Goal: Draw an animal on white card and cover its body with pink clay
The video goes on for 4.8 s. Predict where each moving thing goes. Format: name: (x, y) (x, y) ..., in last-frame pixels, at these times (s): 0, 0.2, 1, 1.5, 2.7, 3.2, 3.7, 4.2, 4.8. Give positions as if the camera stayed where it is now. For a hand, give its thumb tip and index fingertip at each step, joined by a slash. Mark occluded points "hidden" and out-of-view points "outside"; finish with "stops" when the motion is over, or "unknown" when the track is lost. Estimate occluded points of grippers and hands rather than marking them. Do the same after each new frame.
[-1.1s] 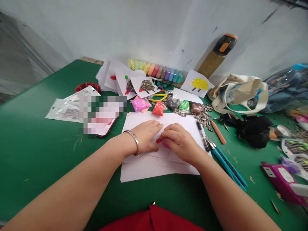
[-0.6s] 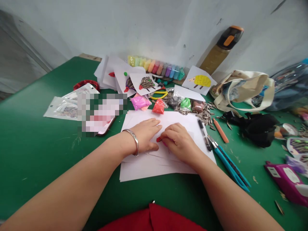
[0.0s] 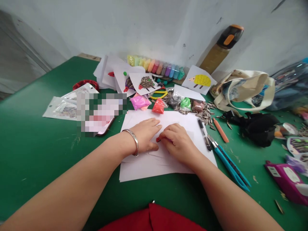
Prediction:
right hand: (163, 139)/(160, 142) (165, 138)/(160, 141) (165, 134)/(161, 138) (162, 133)/(157, 137) (163, 134)/(158, 139) (163, 134)/(158, 138) (162, 135)/(158, 139) (167, 132)/(163, 136) (166, 135)/(161, 138)

